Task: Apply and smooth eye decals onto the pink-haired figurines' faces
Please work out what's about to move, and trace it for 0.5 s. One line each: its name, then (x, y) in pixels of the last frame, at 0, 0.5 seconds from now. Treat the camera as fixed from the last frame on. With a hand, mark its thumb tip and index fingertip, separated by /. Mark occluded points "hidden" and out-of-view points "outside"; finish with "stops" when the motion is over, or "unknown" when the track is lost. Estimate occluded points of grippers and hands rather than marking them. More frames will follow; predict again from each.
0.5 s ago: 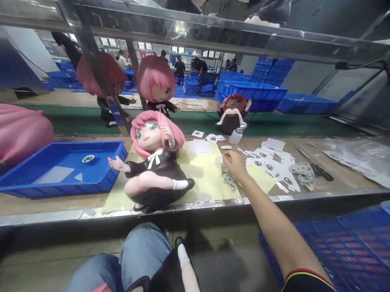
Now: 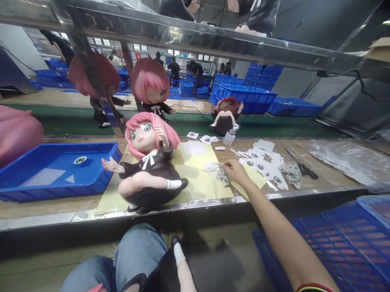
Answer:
white cloth with green spots: (222, 174) (185, 235)
right hand: (220, 163)/(222, 162) (180, 208)/(191, 211)

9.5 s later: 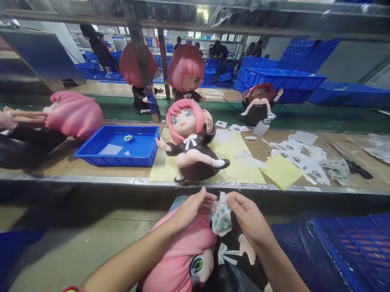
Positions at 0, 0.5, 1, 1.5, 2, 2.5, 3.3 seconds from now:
white cloth with green spots: (221, 216) (215, 204) (219, 198) (221, 211) (207, 201) (207, 199) (213, 201)
left hand: (206, 187)/(219, 206) (213, 191)/(203, 191) (224, 208)/(217, 191) (207, 177)/(208, 198) (214, 179)/(209, 202) (215, 201)/(208, 206) (213, 198)/(201, 203)
right hand: (228, 196)/(224, 206) (229, 196)/(228, 194) (226, 190)/(225, 198) (220, 183)/(220, 202) (214, 200)/(212, 195) (214, 189)/(215, 195) (221, 190)/(221, 200)

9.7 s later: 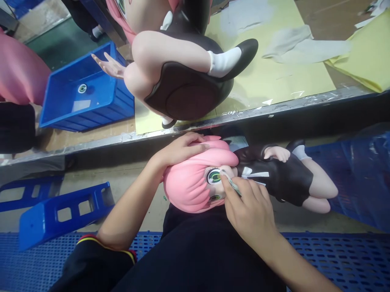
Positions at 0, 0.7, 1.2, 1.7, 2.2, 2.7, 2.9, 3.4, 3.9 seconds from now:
pink-haired figurine in black dress: (244, 174) (244, 173) (244, 172) (243, 174) (243, 171) (243, 174) (243, 169) (282, 203) (282, 203)
white cloth with green spots: (232, 184) (232, 180) (233, 181) (234, 188) (225, 175) (230, 188) (230, 176) (324, 172) (277, 164)
left hand: (211, 146)/(209, 147) (212, 144)/(209, 147) (211, 144)/(209, 146) (211, 144)/(209, 146) (211, 145)/(209, 147) (211, 145)/(209, 147) (211, 144)/(211, 145) (324, 172)/(353, 163) (325, 126)/(276, 148)
right hand: (231, 193)/(223, 180) (232, 188)/(223, 175) (232, 187)/(222, 177) (230, 188)/(219, 179) (226, 186)/(217, 176) (227, 189)/(215, 180) (229, 185)/(217, 173) (328, 167)/(302, 168) (347, 137)/(301, 155)

